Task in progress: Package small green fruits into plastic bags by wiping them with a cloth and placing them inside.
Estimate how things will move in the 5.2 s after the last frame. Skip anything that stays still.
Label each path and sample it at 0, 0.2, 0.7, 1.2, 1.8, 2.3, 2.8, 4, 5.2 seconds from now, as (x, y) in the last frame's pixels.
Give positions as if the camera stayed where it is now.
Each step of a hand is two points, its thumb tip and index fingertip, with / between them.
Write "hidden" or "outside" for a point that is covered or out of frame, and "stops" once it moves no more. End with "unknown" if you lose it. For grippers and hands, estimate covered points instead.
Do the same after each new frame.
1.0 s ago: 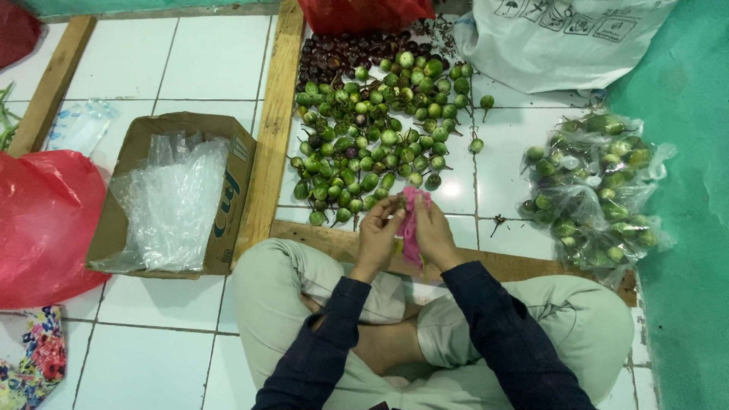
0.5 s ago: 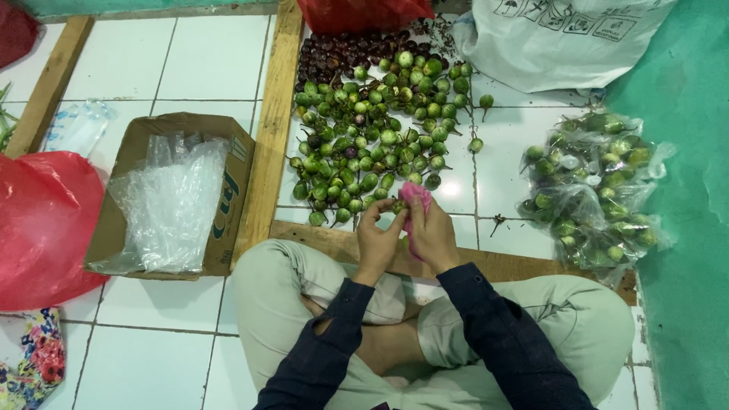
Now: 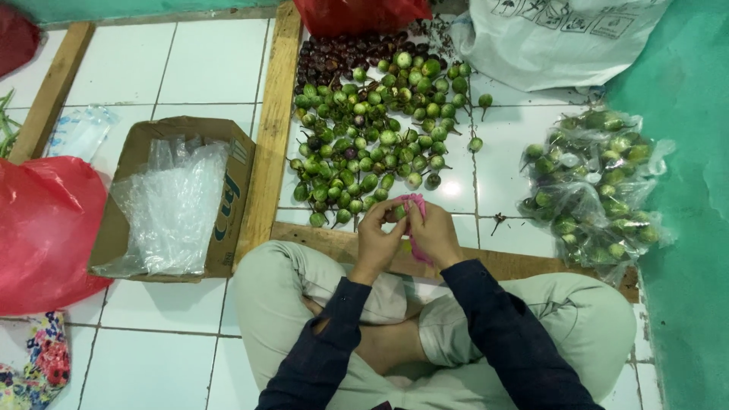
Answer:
pink cloth: (416, 220) (413, 216) (418, 216) (423, 235) (436, 212) (438, 205) (433, 205) (420, 198) (411, 213)
small round green fruit: (399, 211) (394, 200) (407, 207) (403, 221) (402, 256) (403, 258) (399, 264) stops
left hand: (405, 217)/(402, 202) (395, 206)/(391, 190) (410, 216)/(404, 197) (407, 228)/(405, 215) (405, 260)/(392, 259) (408, 267)/(394, 257) (379, 221)/(364, 215) (419, 213)/(416, 193) (405, 213)/(401, 192)
right hand: (406, 201)/(408, 220) (419, 197)/(413, 220) (423, 196)/(414, 210) (408, 215)/(417, 238) (436, 210)/(433, 205) (441, 197)/(442, 202) (438, 192)/(439, 199) (409, 201)/(414, 195) (404, 204)/(400, 211)

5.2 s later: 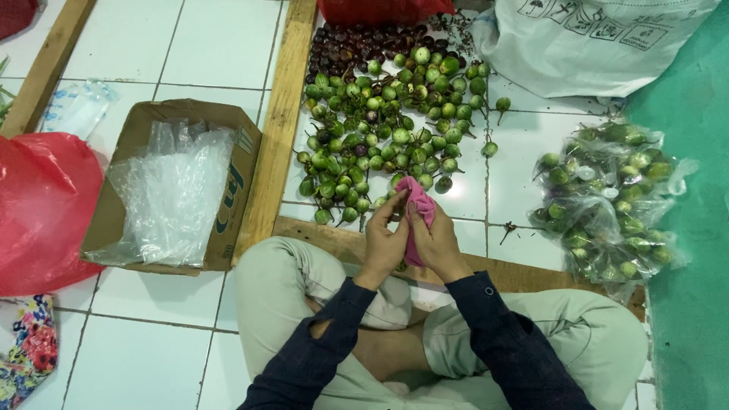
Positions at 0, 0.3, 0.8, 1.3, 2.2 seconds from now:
left hand: (409, 211)/(407, 190) (407, 210)/(407, 193) (412, 214)/(408, 184) (417, 217)/(414, 193) (420, 222)/(414, 201)
right hand: (410, 202)/(405, 210) (410, 204)/(406, 209) (424, 195)/(418, 205) (418, 199)/(420, 197) (431, 195)/(422, 217)

